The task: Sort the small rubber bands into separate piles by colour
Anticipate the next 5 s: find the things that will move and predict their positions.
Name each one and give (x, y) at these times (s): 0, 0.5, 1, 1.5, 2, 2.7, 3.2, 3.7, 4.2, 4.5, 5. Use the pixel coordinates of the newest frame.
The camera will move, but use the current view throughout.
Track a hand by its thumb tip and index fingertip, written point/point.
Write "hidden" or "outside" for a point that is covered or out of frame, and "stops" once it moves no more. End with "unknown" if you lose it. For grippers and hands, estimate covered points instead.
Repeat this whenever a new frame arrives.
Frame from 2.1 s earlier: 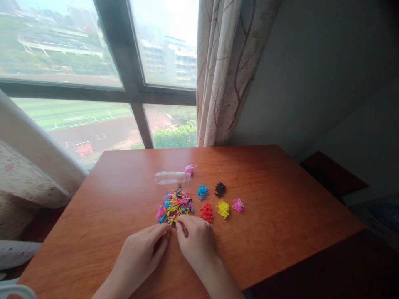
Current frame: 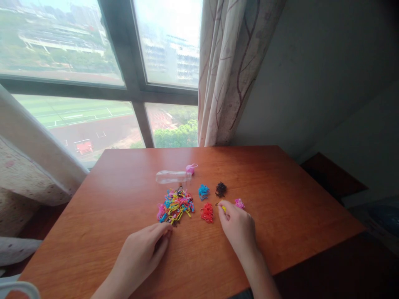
black rubber band: (218, 204) (222, 190) hidden hidden hidden hidden hidden hidden hidden hidden hidden
yellow rubber band: hidden hidden hidden hidden (171, 222) (170, 221) (176, 222) (225, 209) hidden hidden hidden
left hand: (166, 235)/(170, 236) (165, 236)/(171, 237) (165, 236)/(171, 237) (164, 234)/(170, 233) (165, 230)/(168, 231) (163, 229)/(167, 230) (170, 228)/(174, 229) (216, 214)/(219, 217) (217, 210)/(217, 214) (190, 209)/(194, 214) (170, 226)/(172, 228)
right hand: (223, 207)/(219, 208) (226, 192)/(224, 194) (229, 194)/(225, 195) (195, 223)/(192, 227) (181, 231)/(180, 231) (184, 234)/(180, 237) (194, 234)/(188, 239) (197, 242)/(191, 245) (197, 241)/(191, 245) (195, 237)/(190, 241) (193, 226)/(190, 227)

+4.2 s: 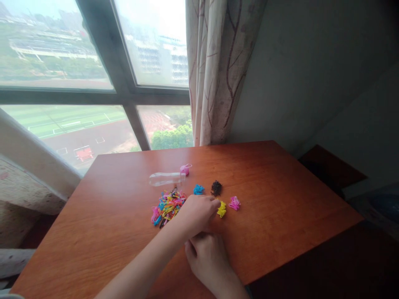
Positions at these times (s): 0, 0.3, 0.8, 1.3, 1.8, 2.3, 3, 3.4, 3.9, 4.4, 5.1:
blue rubber band: hidden hidden hidden (190, 209) (197, 196) (200, 191) hidden hidden hidden hidden hidden
pink rubber band: hidden hidden hidden hidden hidden hidden hidden (161, 219) (161, 219) (163, 219) (185, 225)
left hand: (212, 209)/(213, 213) (184, 210)/(189, 215) (164, 229)/(167, 230) (165, 230)/(170, 231) (165, 233)/(171, 234) (164, 234)/(171, 235) (155, 223)/(159, 220) (159, 225)/(162, 223) (161, 226)/(162, 226) (162, 222)/(164, 223) (182, 227)/(185, 228)
right hand: (193, 242)/(187, 246) (191, 238)/(186, 242) (189, 227)/(186, 228) (193, 214)/(193, 213) (200, 201)/(199, 203) (205, 195)/(203, 195) (190, 232)/(185, 237) (190, 232)/(184, 238) (190, 233)/(184, 237) (189, 233)/(183, 237) (191, 229)/(185, 230)

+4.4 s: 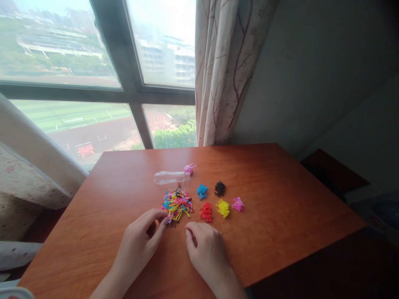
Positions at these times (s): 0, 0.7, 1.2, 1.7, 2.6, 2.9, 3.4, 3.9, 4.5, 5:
pink rubber band: (168, 217) (190, 224) (236, 205) (238, 204) hidden hidden hidden hidden hidden hidden
blue rubber band: hidden hidden hidden hidden hidden (167, 219) (170, 222) (177, 225) (175, 225) (174, 223)
left hand: (167, 220)/(169, 221) (186, 226)/(190, 227) (172, 233)/(176, 234) (169, 232)/(174, 231) (167, 228)/(170, 226) (163, 225)/(165, 220) (166, 228)/(169, 226) (170, 231)/(175, 228) (167, 230)/(173, 226) (167, 228)/(172, 224)
right hand: (193, 232)/(187, 236) (195, 228)/(189, 229) (236, 209)/(234, 210) (243, 203)/(242, 206) (195, 229)/(190, 235) (194, 231)/(190, 238) (194, 232)/(190, 237) (187, 234)/(182, 221) (184, 227)/(180, 229) (182, 226)/(179, 230)

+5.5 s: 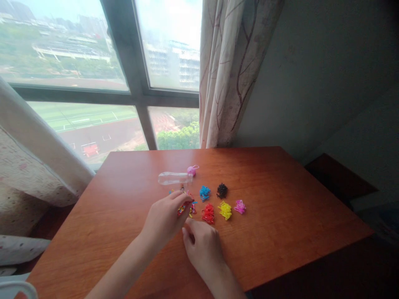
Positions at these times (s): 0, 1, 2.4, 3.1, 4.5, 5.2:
blue rubber band: hidden (178, 226) (178, 226) (178, 226) (203, 190) hidden
left hand: (187, 206)/(190, 206) (173, 211)/(174, 212) (168, 227)/(172, 226) (168, 228)/(172, 228) (197, 193)/(196, 197) (167, 226)/(170, 224)
right hand: (188, 230)/(183, 226) (189, 229)/(183, 230) (213, 218)/(208, 218) (207, 221)/(201, 220) (191, 237)/(184, 240) (192, 234)/(186, 238)

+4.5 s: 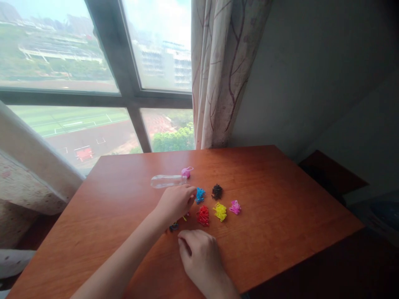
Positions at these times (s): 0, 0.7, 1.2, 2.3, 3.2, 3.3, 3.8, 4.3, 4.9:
yellow rubber band: hidden (184, 218) (183, 217) (224, 213) hidden hidden hidden hidden hidden
black rubber band: hidden hidden hidden hidden (167, 225) (167, 225) (165, 224) (196, 205) (215, 187)
left hand: (191, 196)/(191, 200) (161, 232)/(164, 229) (162, 232)/(166, 229) (165, 233)/(167, 234) (165, 231)/(164, 232) (164, 231)/(165, 231) (161, 231)/(163, 231) (189, 210)/(192, 213) (210, 193)/(211, 192)
right hand: (186, 242)/(179, 245) (187, 238)/(181, 243) (189, 224)/(185, 224) (228, 216)/(224, 215) (190, 235)/(185, 242) (190, 235)/(185, 242) (189, 238)/(184, 243) stops

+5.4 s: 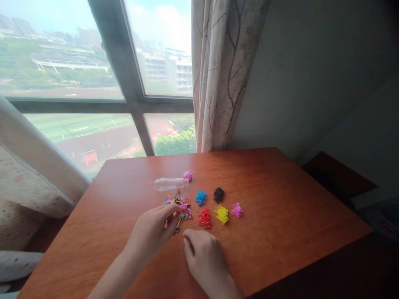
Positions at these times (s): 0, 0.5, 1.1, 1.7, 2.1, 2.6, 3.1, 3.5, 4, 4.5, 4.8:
blue rubber band: (177, 230) (177, 231) (193, 214) (201, 198) hidden hidden hidden hidden hidden hidden hidden
yellow rubber band: hidden hidden hidden hidden hidden hidden (172, 221) (179, 227) (181, 227) (225, 216) (224, 216)
left hand: (177, 216)/(180, 218) (170, 226)/(172, 229) (171, 226)/(173, 230) (170, 227)/(173, 230) (168, 227)/(172, 226) (169, 221)/(172, 216) (169, 226)/(172, 224) (172, 231)/(176, 231) (170, 229)/(173, 229) stops
right hand: (190, 241)/(185, 245) (184, 233)/(181, 235) (197, 216)/(194, 218) (206, 200)/(204, 202) (196, 225)/(192, 230) (190, 238)/(186, 244) (191, 237)/(187, 244) (187, 231)/(183, 229) (190, 230)/(185, 236) (229, 216)/(227, 218) (230, 216)/(229, 217)

